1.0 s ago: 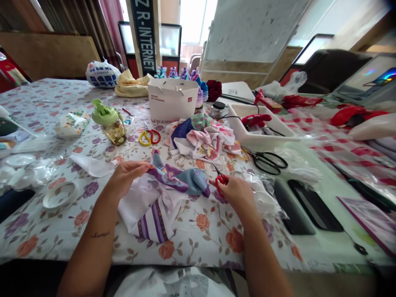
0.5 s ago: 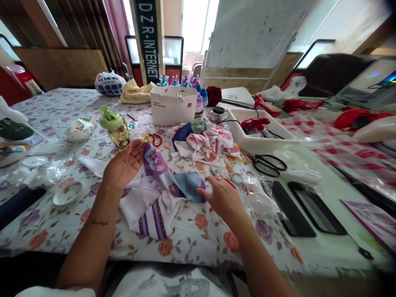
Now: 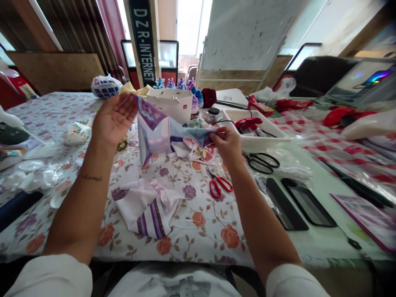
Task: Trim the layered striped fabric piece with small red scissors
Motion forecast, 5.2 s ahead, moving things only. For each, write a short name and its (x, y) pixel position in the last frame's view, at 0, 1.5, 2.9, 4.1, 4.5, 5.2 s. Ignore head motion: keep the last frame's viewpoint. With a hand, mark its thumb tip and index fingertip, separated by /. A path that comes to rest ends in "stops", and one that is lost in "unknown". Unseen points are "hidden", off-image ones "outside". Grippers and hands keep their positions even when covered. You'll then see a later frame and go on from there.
blue and purple patterned fabric piece: (166, 134) (163, 176) (165, 151) (174, 180) (173, 181) (173, 185)
left hand: (118, 99)/(124, 95) (155, 161)/(155, 159) (160, 141)/(153, 142) (175, 180)/(170, 175) (174, 179)/(167, 174) (173, 179)/(170, 170)
right hand: (208, 135)/(209, 134) (183, 174)/(184, 170) (178, 134)/(178, 122) (182, 180)/(183, 184) (180, 183)/(180, 190) (183, 180)/(182, 184)

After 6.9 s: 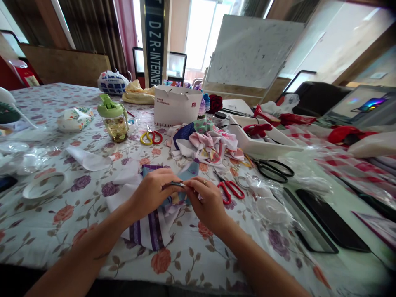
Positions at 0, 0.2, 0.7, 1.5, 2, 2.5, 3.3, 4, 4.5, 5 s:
blue and purple patterned fabric piece: (177, 186) (178, 186) (176, 184) (169, 177) (169, 176) (170, 176) (170, 177) (168, 179) (171, 177) (174, 183)
small red-handled scissors: (228, 187) (228, 187) (224, 189) (211, 187) (185, 203) (182, 205) (183, 206) (186, 204) (189, 200) (191, 180)
left hand: (185, 186)/(186, 187) (184, 182)/(185, 189) (178, 170)/(176, 175) (160, 168)/(162, 172) (163, 179)/(168, 181) (164, 182)/(168, 183) (162, 180)/(168, 183) (169, 177)/(167, 178) (168, 176)/(171, 175) (173, 183)/(177, 186)
right hand: (187, 185)/(182, 190) (187, 184)/(185, 191) (222, 184)/(231, 189) (208, 177)/(207, 197) (173, 198)/(185, 217) (170, 202)/(184, 217) (172, 201)/(187, 220) (174, 201)/(193, 212) (184, 191)/(185, 216) (176, 190)/(186, 183)

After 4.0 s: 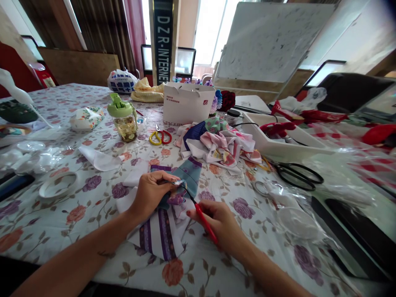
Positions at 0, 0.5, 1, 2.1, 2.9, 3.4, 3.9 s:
blue and purple patterned fabric piece: (179, 184) (183, 182) (186, 189) (178, 195) (172, 195) (175, 192) (175, 190)
small red-handled scissors: (201, 215) (205, 213) (207, 189) (203, 206) (209, 173) (224, 175) (198, 188)
left hand: (180, 182)/(178, 183) (179, 181)/(182, 180) (185, 190)/(189, 193) (178, 178)/(176, 181) (175, 170)/(174, 170) (180, 182)/(174, 180) unknown
right hand: (186, 209)/(206, 222) (197, 200)/(199, 227) (189, 197)/(199, 189) (188, 211)/(194, 205) (188, 176)/(201, 174) (205, 172)/(215, 175) (184, 188)/(194, 185)

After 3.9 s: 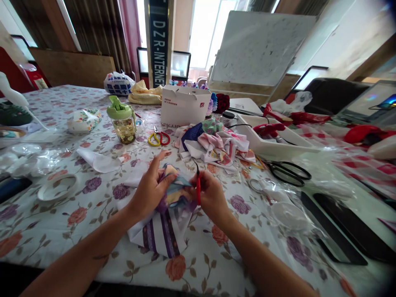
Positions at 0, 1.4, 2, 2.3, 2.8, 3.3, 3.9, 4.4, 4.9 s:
small red-handled scissors: (198, 185) (191, 203) (190, 204) (191, 204) (192, 205) (193, 205) (192, 206) (199, 207) (200, 209)
right hand: (184, 186)/(193, 183) (184, 191)/(180, 214) (177, 193)/(182, 214) (179, 194)/(187, 216) (182, 194)/(191, 218) (184, 194)/(192, 218) (180, 196)/(193, 214) (186, 204)/(199, 218) (188, 205)/(201, 221)

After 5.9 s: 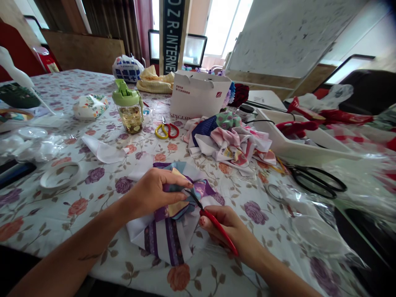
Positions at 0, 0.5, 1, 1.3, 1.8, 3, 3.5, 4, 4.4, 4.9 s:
blue and purple patterned fabric piece: (184, 195) (184, 196) (184, 196) (184, 197) (182, 196) (183, 192) (181, 192) (184, 196) (184, 195) (188, 206)
small red-handled scissors: (212, 220) (212, 222) (215, 223) (215, 224) (217, 225) hidden hidden (266, 182) (213, 189) (216, 200)
left hand: (188, 197)/(193, 187) (188, 199)/(193, 189) (186, 203)/(195, 194) (188, 204)/(195, 195) (186, 208)/(193, 201) (182, 177)/(184, 171) (185, 189)/(186, 173) (184, 195)/(190, 180) (192, 202)/(193, 180) (186, 181)/(182, 177)
right hand: (196, 215)/(213, 232) (193, 220)/(214, 232) (195, 225)/(216, 232) (195, 226)/(216, 233) (198, 231)/(219, 234) unknown

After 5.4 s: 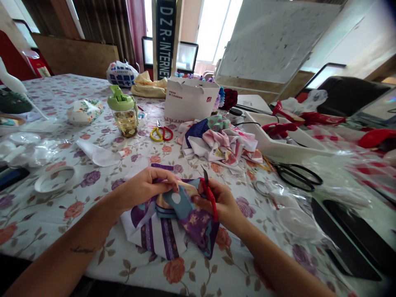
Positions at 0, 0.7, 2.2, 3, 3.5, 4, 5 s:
small red-handled scissors: (210, 195) (211, 191) (202, 211) (205, 210) (205, 213) stops
left hand: (175, 187)/(176, 188) (182, 193)/(183, 190) (179, 193)/(186, 180) (184, 191)/(188, 184) (182, 194)/(185, 189) (180, 197)/(186, 190) (178, 201)/(186, 192)
right hand: (191, 197)/(204, 197) (194, 191)/(204, 194) (184, 210)/(200, 225) (190, 202)/(203, 223) (186, 210)/(205, 224) (185, 214)/(206, 224) (186, 219)/(208, 225)

